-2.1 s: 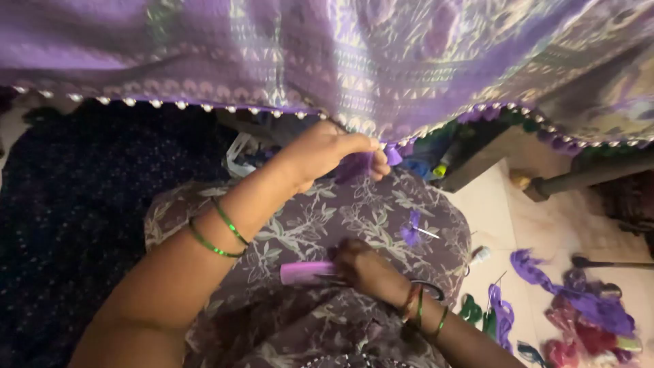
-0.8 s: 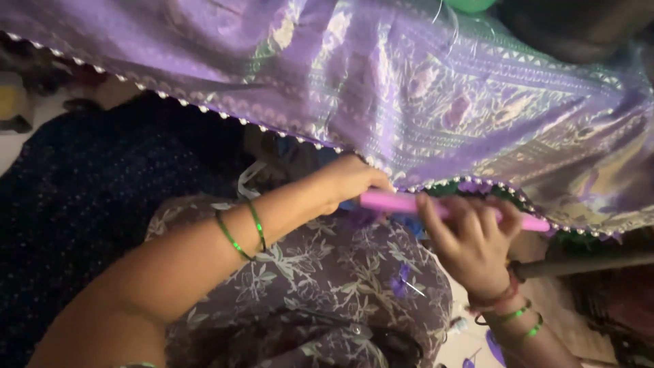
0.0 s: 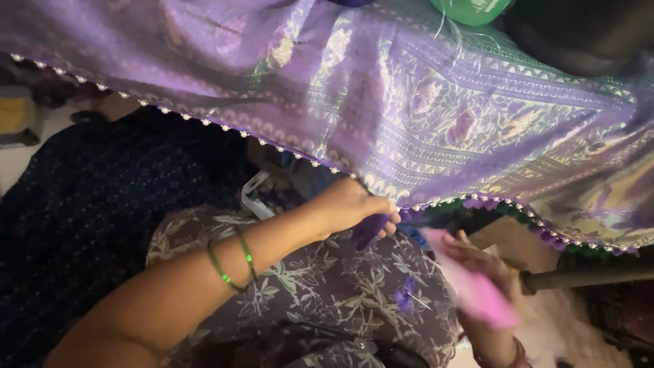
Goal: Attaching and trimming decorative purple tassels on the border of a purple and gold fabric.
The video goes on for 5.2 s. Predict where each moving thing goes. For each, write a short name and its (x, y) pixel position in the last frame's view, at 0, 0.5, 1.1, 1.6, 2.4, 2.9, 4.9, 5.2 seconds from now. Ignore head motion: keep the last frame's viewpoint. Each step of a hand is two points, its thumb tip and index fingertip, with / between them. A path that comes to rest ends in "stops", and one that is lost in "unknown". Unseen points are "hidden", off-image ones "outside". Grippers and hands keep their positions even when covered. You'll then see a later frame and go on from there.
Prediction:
pink plastic comb: (468, 280) (470, 273) (309, 299) stops
purple thread tassel: (370, 229) (392, 238) (385, 219) (392, 222) (393, 230) (391, 242) hidden hidden
left hand: (390, 206)/(394, 216) (400, 215)/(400, 215) (389, 225)/(391, 233) (394, 229)/(389, 223) (388, 233)/(386, 222) (399, 222)/(399, 233) (404, 212)/(398, 205) (400, 224)/(400, 219)
right hand: (467, 262)/(460, 242) (469, 267)/(486, 268) (389, 295)/(389, 278) (402, 216)/(387, 225) (406, 211)/(399, 212) (405, 229)/(386, 240) (448, 337)/(443, 338) (396, 255)/(389, 259)

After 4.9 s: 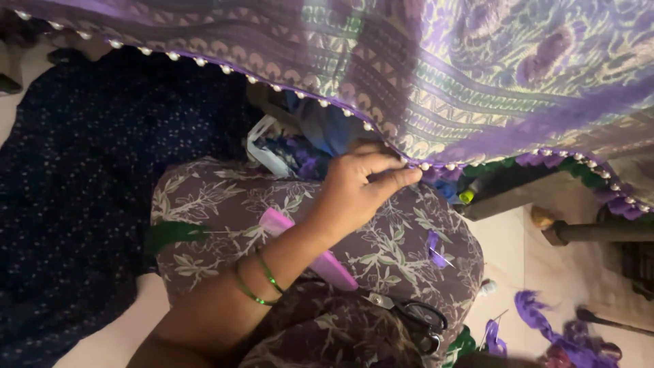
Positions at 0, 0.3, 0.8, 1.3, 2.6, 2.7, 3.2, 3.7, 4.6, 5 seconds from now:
purple thread tassel: hidden hidden (402, 184) (399, 187) (396, 188) (396, 185) (391, 211) (383, 204) (372, 193) (370, 185)
thin silvery thread: hidden (403, 215) (402, 212) hidden (381, 217) (387, 216) hidden hidden (389, 185) (399, 196)
left hand: (417, 177)/(410, 167) (412, 192)/(411, 184) (401, 175)/(410, 174) (395, 173)/(404, 174) (398, 175)/(405, 177) (396, 172)/(403, 174) (406, 196)/(406, 195) (385, 176)/(389, 172) (382, 184)/(388, 180) (390, 190)/(391, 182)
right hand: (460, 318)/(453, 318) (404, 225)/(396, 229) (415, 225)/(406, 232) (630, 286)/(597, 278) (398, 237)/(398, 227) (406, 248)/(405, 237) (476, 228)/(489, 161) (367, 170)/(329, 131) (400, 194)/(402, 178) (426, 225)/(414, 214)

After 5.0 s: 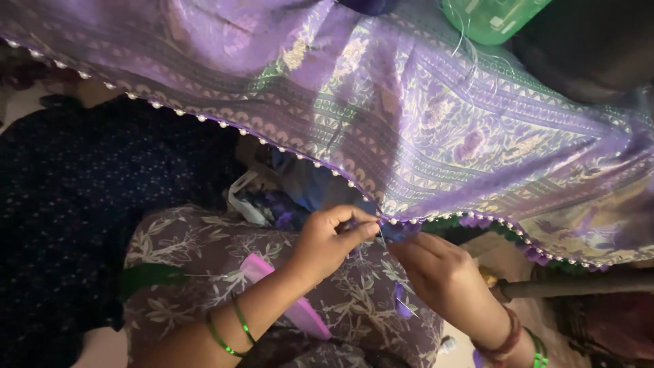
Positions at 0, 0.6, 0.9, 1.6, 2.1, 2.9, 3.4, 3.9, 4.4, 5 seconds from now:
purple thread tassel: (358, 225) (357, 219) (357, 216) (365, 224) (361, 224) (366, 217) (374, 224) (375, 226) (377, 231) (372, 228)
thin silvery thread: (382, 234) hidden hidden (381, 228) hidden hidden hidden hidden (378, 218) (379, 217)
left hand: (374, 229)/(375, 222) (370, 224)/(372, 219) (374, 218)/(370, 217) (374, 229)/(375, 222) (368, 227)/(368, 219) (376, 225)/(376, 219) (379, 230)/(367, 223) (372, 226)/(367, 219) (373, 225)/(366, 219) (368, 211)/(370, 214)
right hand: (405, 259)/(396, 249) (380, 198)/(369, 188) (395, 205)/(390, 186) (396, 249)/(389, 237) (414, 248)/(391, 230) (401, 220)/(402, 216) (389, 221)/(384, 223) (386, 221)/(383, 222) stops

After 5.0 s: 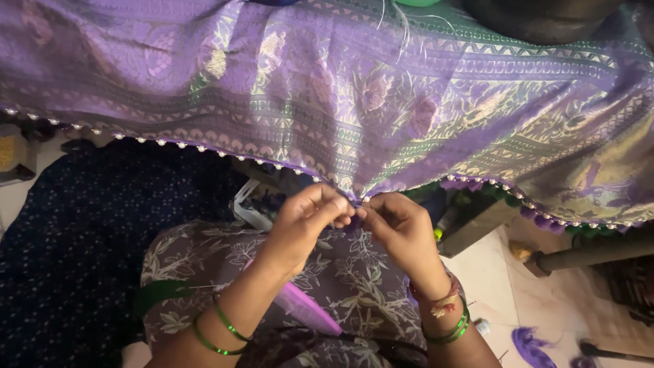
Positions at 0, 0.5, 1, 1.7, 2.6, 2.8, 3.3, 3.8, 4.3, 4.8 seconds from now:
purple thread tassel: (353, 221) (351, 223) (356, 212) hidden (348, 228) (355, 221) (368, 219) (360, 224) stops
thin silvery thread: (355, 209) (355, 208) hidden hidden hidden hidden hidden (360, 210) (351, 208) (368, 218)
left hand: (340, 205)/(343, 207) (346, 207)/(344, 199) (359, 222)/(355, 217) (354, 223)/(353, 219) (353, 230)/(351, 225) (352, 235)/(355, 231) (355, 226)/(362, 212) (347, 210)/(344, 205) (343, 202)/(336, 206) (357, 222)/(359, 212)
right hand: (363, 213)/(365, 213) (363, 214)/(369, 210) (367, 209)/(371, 204) (368, 221)/(364, 208) (380, 216)/(377, 213) (382, 207)/(377, 204) (368, 226)/(371, 223) (382, 217)/(376, 207) (382, 227)/(363, 208) (377, 231)/(374, 220)

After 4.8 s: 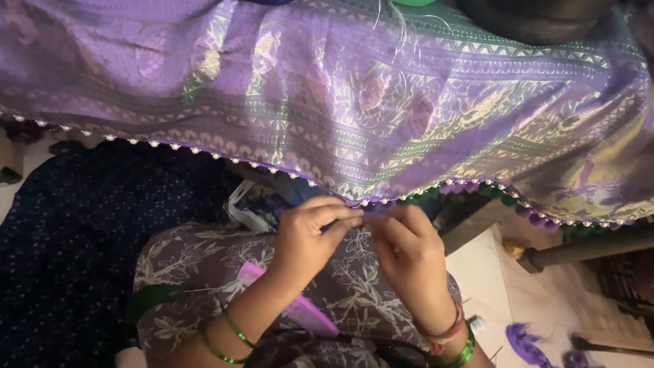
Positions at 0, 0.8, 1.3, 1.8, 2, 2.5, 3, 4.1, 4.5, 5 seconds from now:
thin silvery thread: (365, 216) hidden hidden hidden (366, 228) (365, 230) (365, 231) (365, 225) (368, 237) (372, 239)
left hand: (355, 220)/(356, 210) (344, 214)/(338, 211) (348, 213)/(342, 210) (349, 224)/(351, 218) (352, 226)/(351, 219) (348, 229)/(349, 222) (352, 229)/(353, 225) (357, 234)/(355, 227) (355, 230)/(355, 225) (359, 236)/(361, 229)
right hand: (375, 229)/(371, 217) (357, 222)/(352, 203) (368, 224)/(368, 212) (380, 237)/(383, 229) (385, 233)/(388, 217) (365, 232)/(366, 218) (377, 235)/(380, 222) (369, 238)/(373, 227) (380, 244)/(386, 235) (373, 252)/(381, 231)

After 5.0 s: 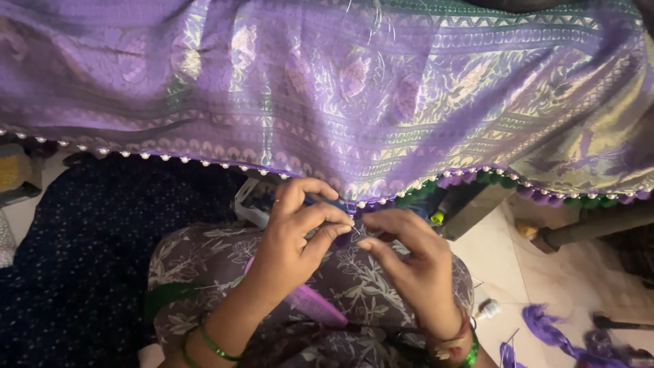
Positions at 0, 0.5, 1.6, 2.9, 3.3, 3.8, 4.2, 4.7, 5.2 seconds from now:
black-handled scissors: (379, 331) (379, 331) (379, 331) (379, 331) (379, 331) (391, 343) (396, 320) (406, 281) (417, 284)
purple thread tassel: (344, 237) (344, 237) (344, 237) hidden hidden hidden hidden (322, 203) (327, 200)
thin silvery thread: (360, 230) (360, 224) (343, 210) (340, 207) (335, 202) (344, 191) (344, 188) (332, 194) hidden
left hand: (347, 228)/(347, 221) (351, 225)/(349, 219) (332, 212)/(325, 210) (335, 219)/(329, 217) (331, 217)/(328, 217) (342, 204)/(337, 203) (340, 194)/(333, 195) (323, 196)/(318, 199) (331, 186)/(332, 183)
right hand: (362, 244)/(369, 222) (362, 229)/(361, 219) (356, 219)/(359, 199) (349, 226)/(349, 224) (359, 271)/(356, 264) outside/(432, 362) unknown

